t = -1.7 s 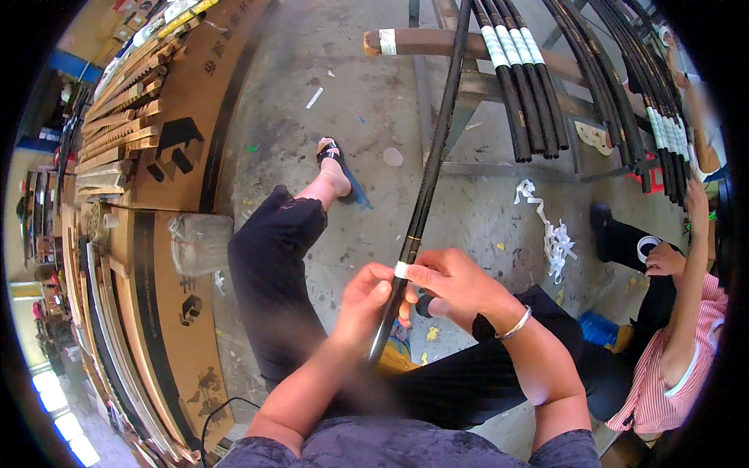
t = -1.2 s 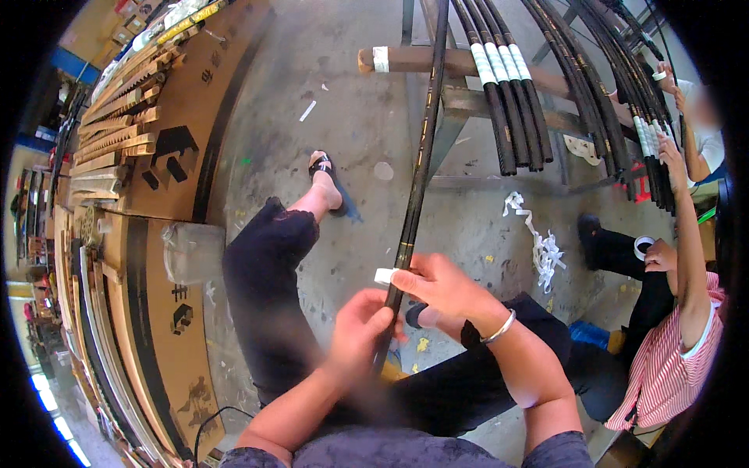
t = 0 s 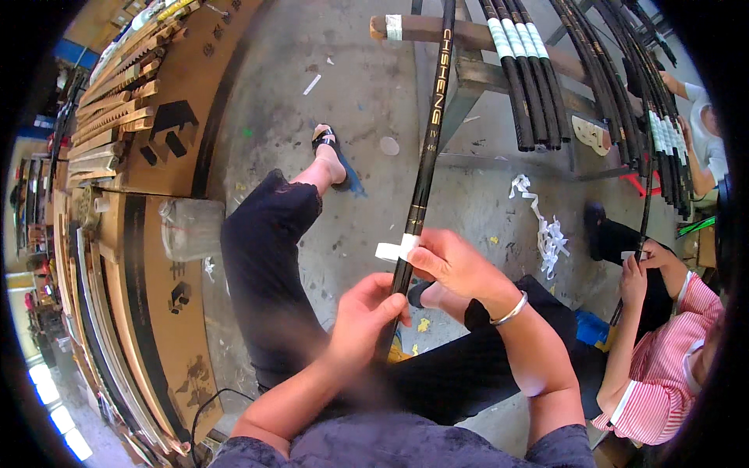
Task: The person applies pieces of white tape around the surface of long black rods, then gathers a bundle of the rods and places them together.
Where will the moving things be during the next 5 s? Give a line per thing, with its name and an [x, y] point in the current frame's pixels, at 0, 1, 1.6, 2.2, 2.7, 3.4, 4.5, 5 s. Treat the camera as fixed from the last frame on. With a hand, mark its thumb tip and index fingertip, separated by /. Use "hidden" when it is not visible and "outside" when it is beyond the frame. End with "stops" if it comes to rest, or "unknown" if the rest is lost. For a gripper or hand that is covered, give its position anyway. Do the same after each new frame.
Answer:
long black rod with white tape wrap: [426, 170] [428, 174] [433, 174] [421, 174] [417, 178] [412, 178] [410, 176] [405, 174]
roll of white tape: [392, 252] [391, 254] [391, 257] [390, 261] [389, 256] [386, 257] [402, 267] [412, 267]
left hand: [408, 299]/[408, 279] [401, 294]/[403, 279] [403, 292]/[405, 279] [404, 296]/[389, 260] [403, 288]/[393, 251] [411, 289]/[399, 251] [403, 288]/[395, 254] [388, 280]/[375, 246]
right hand: [405, 253]/[407, 263] [404, 258]/[405, 264] [404, 260]/[413, 267] [400, 265]/[396, 265] [398, 261]/[398, 260] [395, 263]/[397, 264] [399, 270]/[406, 271] [406, 275]/[422, 274]

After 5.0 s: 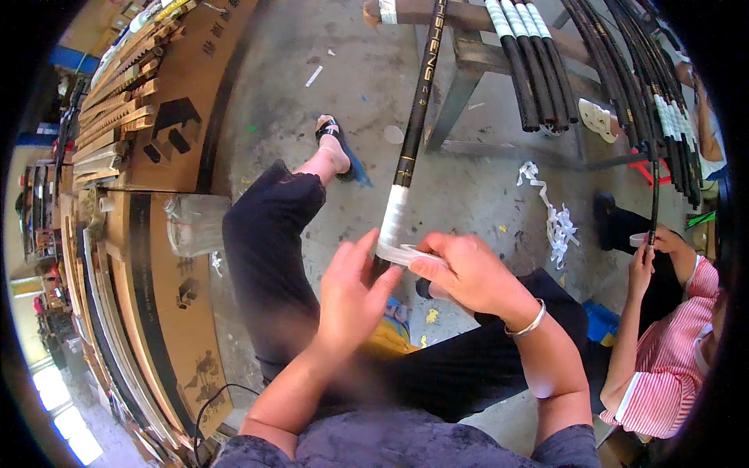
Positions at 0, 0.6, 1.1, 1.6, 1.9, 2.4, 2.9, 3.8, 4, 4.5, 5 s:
long black rod with white tape wrap: [407, 161] [415, 160] [403, 162] [403, 146] [402, 112] [400, 23] outside outside stops
roll of white tape: [415, 256] [409, 259] [413, 250] [423, 258] [414, 254] [440, 231] [486, 225] [484, 205] stops
left hand: [392, 270]/[378, 236] [384, 271]/[391, 240] [405, 255]/[398, 241] [403, 253]/[390, 235] [401, 264]/[414, 207] [374, 180]/[394, 150] [474, 17]/[470, 20] [544, 30]/[511, 1] [611, 68]/[582, 46] [592, 60]/[579, 68] [605, 45]/[600, 54]
right hand: [410, 265]/[427, 264] [399, 260]/[410, 263] [403, 254]/[404, 249] [414, 263]/[417, 219] [416, 252]/[423, 216] [436, 240]/[447, 191] [480, 230]/[492, 183] [476, 214]/[493, 171] [466, 216]/[483, 175] [471, 213]/[485, 173] [460, 207]/[474, 170]

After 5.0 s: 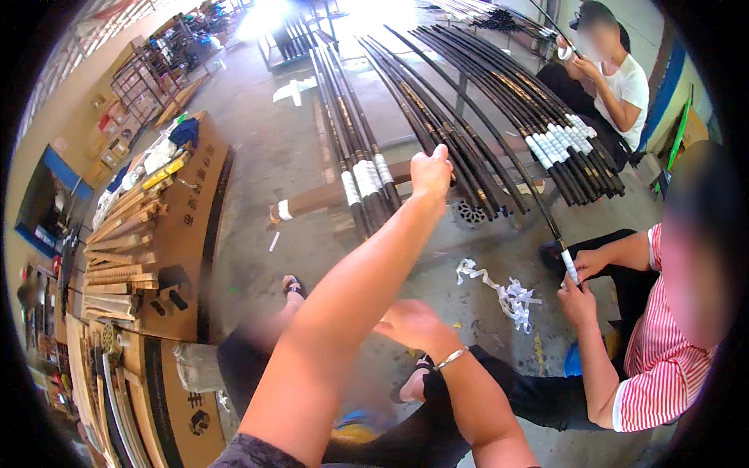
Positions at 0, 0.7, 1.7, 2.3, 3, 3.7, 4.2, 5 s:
roll of white tape: [389, 321] [390, 322] [411, 305] [393, 305] [420, 310] [382, 391] [356, 427] [325, 436]
long black rod with gold lettering: [419, 129] [319, 218] [329, 231] stops
left hand: [444, 145]/[444, 156] [353, 305]/[352, 311] [347, 420]/[376, 389] outside [384, 370]/[377, 350] [373, 412]/[367, 372] [338, 434]/[339, 417] [313, 440]/[303, 441]
right hand: [376, 327]/[380, 297] [383, 330]/[390, 299] [420, 310]/[410, 277] [392, 304]/[388, 274] [429, 322]/[416, 285] [381, 420]/[379, 372] [346, 452]/[337, 414] [325, 463]/[309, 429]

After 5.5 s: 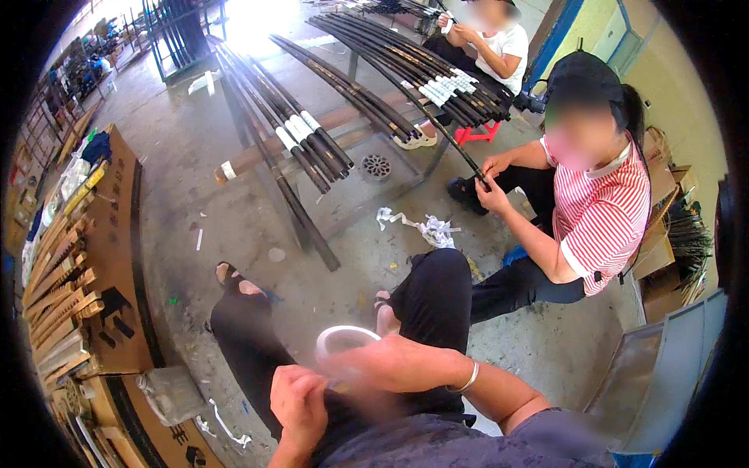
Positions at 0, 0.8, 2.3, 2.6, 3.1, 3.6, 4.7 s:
roll of white tape: [349, 350] [364, 345] [366, 204] [358, 214] [320, 238] [322, 284] [331, 274]
long black rod with gold lettering: [277, 175] [277, 175] [271, 181] [268, 200] [270, 239] [291, 264] [279, 226]
left hand: [320, 378]/[317, 381] [234, 330]/[235, 328] [304, 223]/[287, 222] [316, 301]/[300, 291] [308, 321]/[286, 301] [323, 319]/[293, 296] [330, 320]/[309, 303]
right hand: [356, 385]/[329, 363] [364, 359]/[361, 355] [380, 190]/[372, 192] [357, 201]/[344, 206] [330, 241]/[320, 240] [321, 279]/[321, 283] [333, 273]/[330, 277]

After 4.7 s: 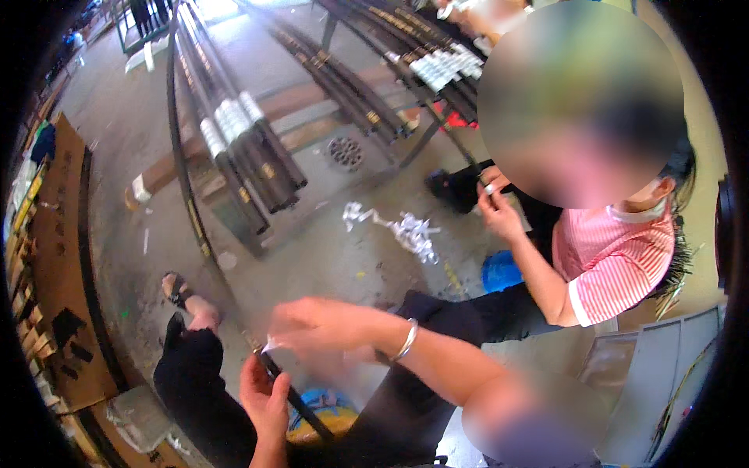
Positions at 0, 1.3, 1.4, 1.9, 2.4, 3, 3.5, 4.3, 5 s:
roll of white tape: [279, 340] [270, 318] [275, 320] [279, 318] [278, 307] [273, 346] [274, 349] [260, 350] [262, 347]
long black rod with gold lettering: [211, 263] [187, 220] [186, 218] [198, 242] [195, 262] [224, 321] [225, 310] [199, 244] [218, 299]
left hand: [284, 377]/[258, 354] [266, 364]/[253, 345] [265, 364]/[251, 344] [262, 361]/[244, 342] [251, 371]/[232, 346] [292, 367]/[246, 340] [291, 372]/[242, 344] [284, 376]/[262, 354] [284, 373]/[253, 348]
right hand: [281, 344]/[278, 340] [265, 320]/[270, 321] [271, 320]/[275, 320] [273, 317]/[277, 315] [277, 306]/[277, 304] [264, 334]/[274, 337] [265, 345]/[276, 347] [257, 349]/[265, 350] [261, 347]/[273, 348]

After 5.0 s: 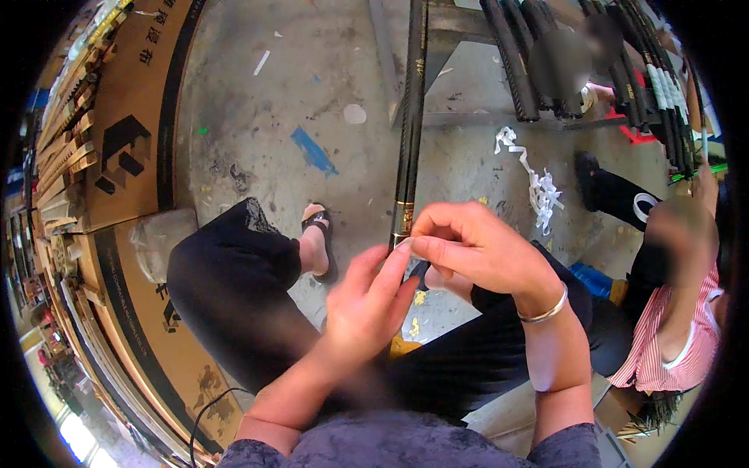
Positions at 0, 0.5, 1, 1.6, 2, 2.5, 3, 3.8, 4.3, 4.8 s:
left hand: [407, 283]/[405, 243] [409, 281]/[404, 243] [407, 280]/[402, 241] [405, 277]/[398, 239] [404, 277]/[387, 235] [404, 277]/[387, 242] [404, 276]/[398, 240] stops

